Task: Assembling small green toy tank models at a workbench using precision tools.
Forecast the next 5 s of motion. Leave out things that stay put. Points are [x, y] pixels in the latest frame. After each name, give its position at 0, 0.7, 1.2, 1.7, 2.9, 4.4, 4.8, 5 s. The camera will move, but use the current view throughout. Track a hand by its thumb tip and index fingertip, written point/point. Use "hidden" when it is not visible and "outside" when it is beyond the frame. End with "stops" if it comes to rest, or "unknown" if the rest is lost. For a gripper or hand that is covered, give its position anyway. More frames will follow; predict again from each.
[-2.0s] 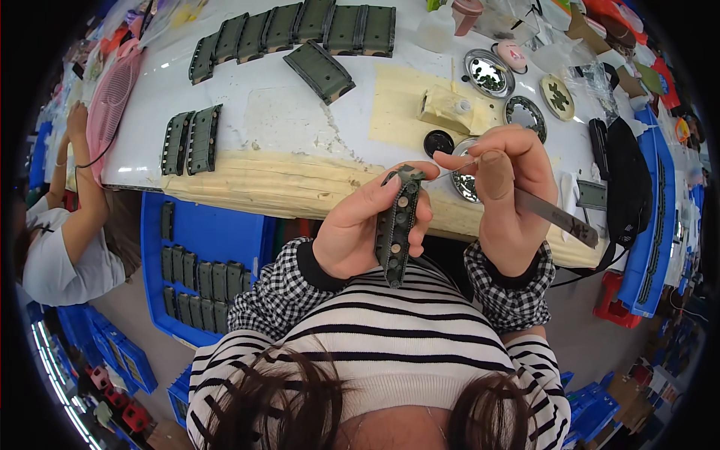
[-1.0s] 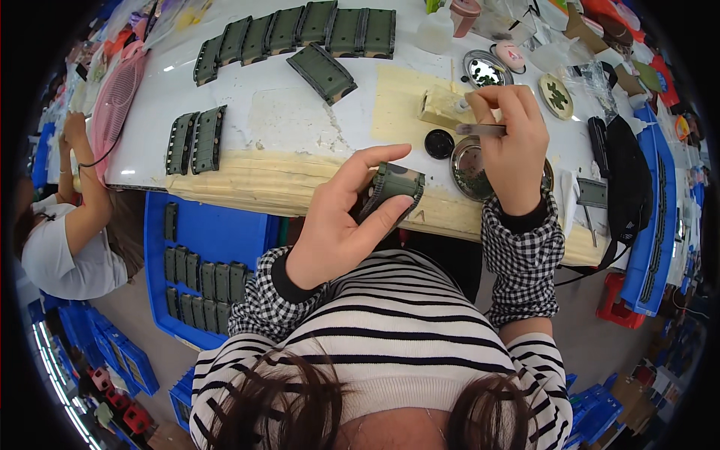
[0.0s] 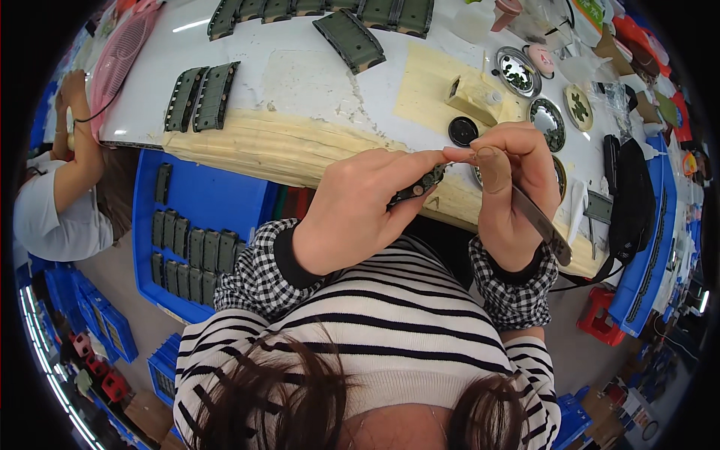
green camouflage tank hull: [417, 186] [406, 162] [408, 164] [407, 169] [364, 154] [246, 90] stops
metal tweezers: [526, 207] [509, 138] [471, 257] [461, 261] [522, 262] [458, 236] [451, 256] [450, 254]
thin metal knife blade: [592, 235] [592, 235] [592, 235] [592, 235] [592, 235] [593, 238] [596, 240] [537, 258]
thin glue applicator needle: [462, 161] [501, 90] stops
left hand: [416, 191]/[439, 155] [416, 172]/[426, 134] [421, 177]/[429, 137] [420, 183]/[428, 142] [377, 135]/[376, 97] [463, 227]/[473, 256] [458, 233]/[471, 265] [458, 231]/[464, 259]
right hand: [479, 150]/[479, 144] [507, 105]/[517, 91] [453, 181]/[459, 152] [447, 187]/[455, 155] [469, 205]/[496, 171] [599, 237]/[605, 229] [600, 259]/[602, 250] [548, 275]/[555, 251]

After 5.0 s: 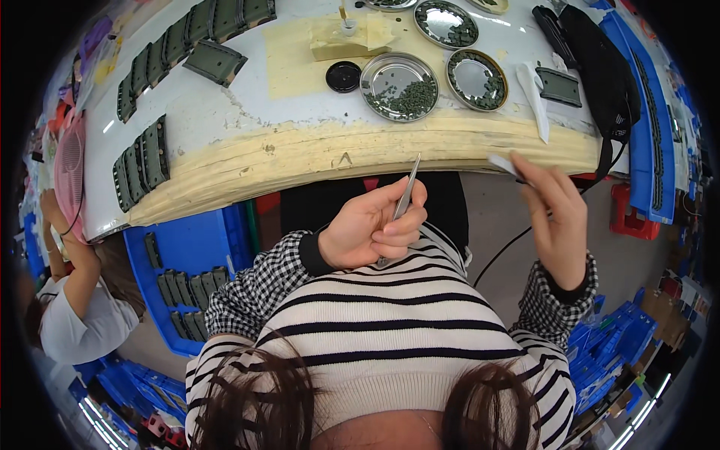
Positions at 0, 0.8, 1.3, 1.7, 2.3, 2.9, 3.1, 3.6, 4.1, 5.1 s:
metal tweezers: [402, 205] [403, 206] [405, 212] [409, 208] [406, 209] [401, 207] [399, 203] [399, 204] [404, 216] [465, 197]
thin metal knife blade: [514, 172] [448, 170] [461, 167] [448, 170] [450, 166] [442, 169] [444, 165] [450, 159] [570, 136] [573, 119]
left hand: [403, 177]/[417, 205] [404, 179]/[408, 207] [409, 188]/[432, 196] [418, 203]/[435, 176] [409, 194]/[425, 203] [400, 176]/[406, 210] [397, 174]/[403, 209] [404, 169]/[408, 206] [406, 182]/[424, 211] [309, 120]/[356, 151]
right hand: [532, 187]/[525, 155] [480, 193]/[456, 157] [488, 193]/[467, 153] [482, 193]/[459, 157] [479, 191]/[459, 153] [474, 192]/[454, 154] [474, 191]/[453, 152] [479, 182]/[462, 147] [581, 149]/[575, 124] [464, 271]/[440, 171]

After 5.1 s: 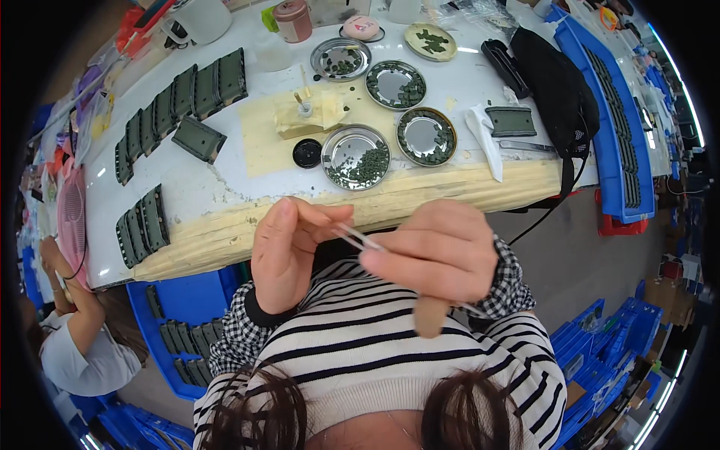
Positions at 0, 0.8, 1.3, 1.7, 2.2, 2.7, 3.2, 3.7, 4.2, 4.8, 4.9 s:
green camouflage tank hull: [199, 139] [209, 135] [146, 176] [231, 193] [249, 204] [303, 200] [296, 201] [297, 200] [297, 201] [261, 195] [256, 192]
metal tweezers: [399, 261] [531, 181] [464, 187] [414, 147] [404, 145] [354, 226] [340, 194] [334, 194] [336, 191] [382, 144] [375, 145]
left hand: [278, 203]/[319, 225] [214, 112]/[176, 134] [134, 188]/[124, 161] [205, 197]/[226, 160] [242, 200]/[242, 178] [280, 190]/[304, 199] [263, 188]/[293, 193] [260, 189]/[299, 191] [264, 192]/[298, 198] [249, 201]/[233, 156] [247, 201]/[241, 159]
right hand: [403, 319]/[379, 242] [538, 176]/[509, 149] [426, 179]/[421, 155] [378, 148]/[377, 139] [367, 147]/[364, 142] [313, 229]/[297, 201] [308, 198]/[294, 186] [308, 194]/[290, 184] [310, 195]/[293, 185] [348, 137]/[337, 142] [344, 142]/[334, 144]

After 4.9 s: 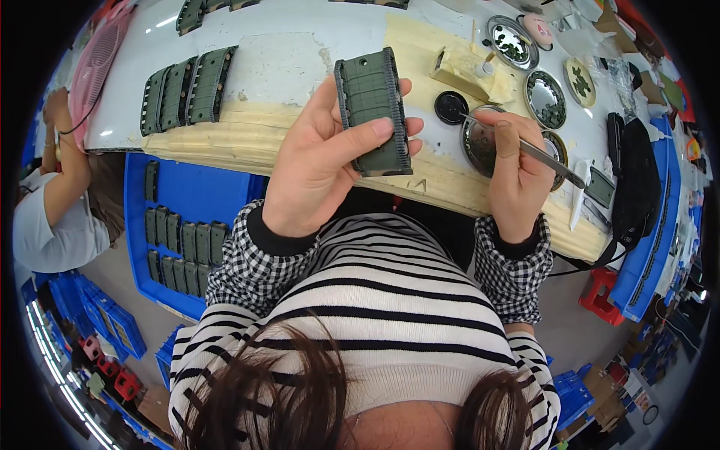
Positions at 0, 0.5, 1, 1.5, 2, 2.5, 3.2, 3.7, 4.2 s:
green camouflage tank hull: [374, 112] [363, 123] [376, 127] [376, 126] [376, 126] [375, 127] [382, 126] [388, 130] [393, 137]
metal tweezers: [525, 147] [517, 140] [524, 201] [515, 197] [511, 197] [505, 201] [505, 228] [511, 232] [502, 243]
left hand: [383, 121]/[378, 68] [369, 115]/[374, 79] [371, 109]/[389, 89] unknown
right hand: [499, 124]/[484, 117] [487, 119]/[477, 114] [499, 181]/[471, 159] [484, 180]/[459, 156] [475, 176]/[454, 155] [475, 177]/[454, 157] [452, 213]/[454, 173] [456, 219]/[461, 179] [448, 229]/[456, 189]

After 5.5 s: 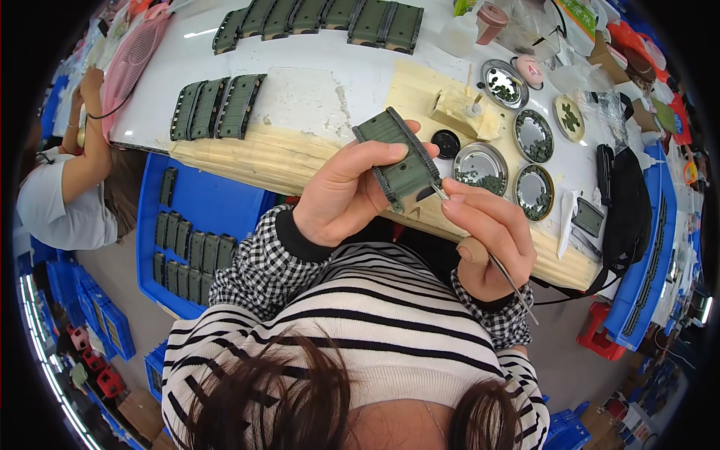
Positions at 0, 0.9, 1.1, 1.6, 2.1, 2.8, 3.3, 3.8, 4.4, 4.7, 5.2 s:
green camouflage tank hull: [397, 159] [398, 156] [376, 153] [387, 157] [426, 201] [421, 200] [420, 200] [390, 154] [382, 141] [396, 138] [404, 139]
metal tweezers: [488, 252] [505, 233] [548, 208] [520, 189] [516, 197] [459, 272] [458, 272] [514, 176] [516, 177] [492, 224] [487, 219]
left hand: [393, 145]/[416, 127] [346, 109]/[412, 128] [357, 118]/[386, 108] [390, 148]/[396, 117] [427, 163]/[437, 195] [423, 162]/[428, 190] [419, 166]/[432, 186] [374, 145]/[396, 103] [362, 134]/[375, 93] [375, 130]/[385, 96] [380, 131]/[389, 97]
right hand: [443, 241]/[447, 211] [474, 212]/[465, 184] [525, 181]/[509, 169] [494, 172]/[491, 167] [493, 183]/[465, 182] [440, 236]/[433, 206] [437, 232]/[432, 206] [486, 155]/[470, 151] [486, 154]/[473, 149] [463, 203]/[445, 186] [454, 196]/[436, 180]

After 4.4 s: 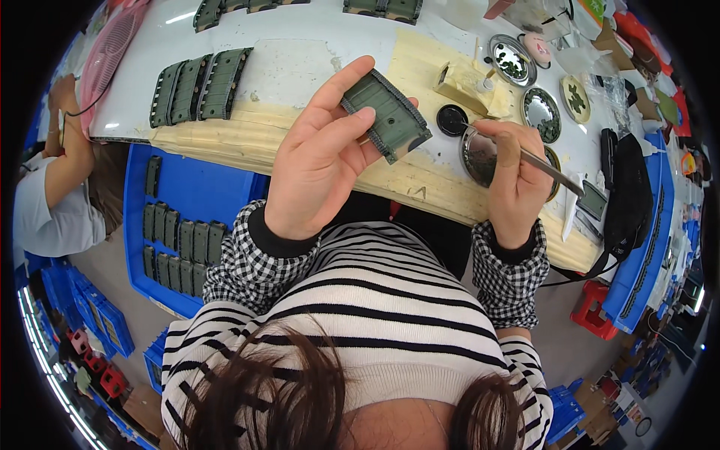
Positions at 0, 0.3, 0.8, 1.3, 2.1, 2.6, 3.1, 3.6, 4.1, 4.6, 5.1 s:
green camouflage tank hull: [386, 116] [402, 113] [411, 114] [410, 115] [413, 112] [377, 79] [378, 80] [404, 88] [418, 95] [418, 95] [413, 93]
metal tweezers: [529, 159] [511, 210] [504, 204] [495, 221] [495, 224] [529, 218] [510, 218] [499, 246] [487, 247] [486, 244] [478, 235]
left hand: [365, 108]/[377, 64] [378, 103]/[387, 67] [385, 104]/[392, 68] [388, 107]/[395, 67] [387, 102]/[392, 60] [325, 53]/[364, 58] [333, 56]/[367, 64] [376, 83]/[371, 38] [396, 96]/[386, 43] [395, 98]/[384, 47] [391, 94]/[376, 49]
right hand: [498, 133]/[483, 127] [480, 187]/[460, 168] [469, 179]/[448, 160] [449, 189]/[441, 167] [466, 209]/[457, 165] [552, 236]/[494, 169] [507, 232]/[472, 161] [451, 224]/[467, 179] [425, 227]/[447, 175] [434, 213]/[446, 171] [432, 202]/[441, 164]

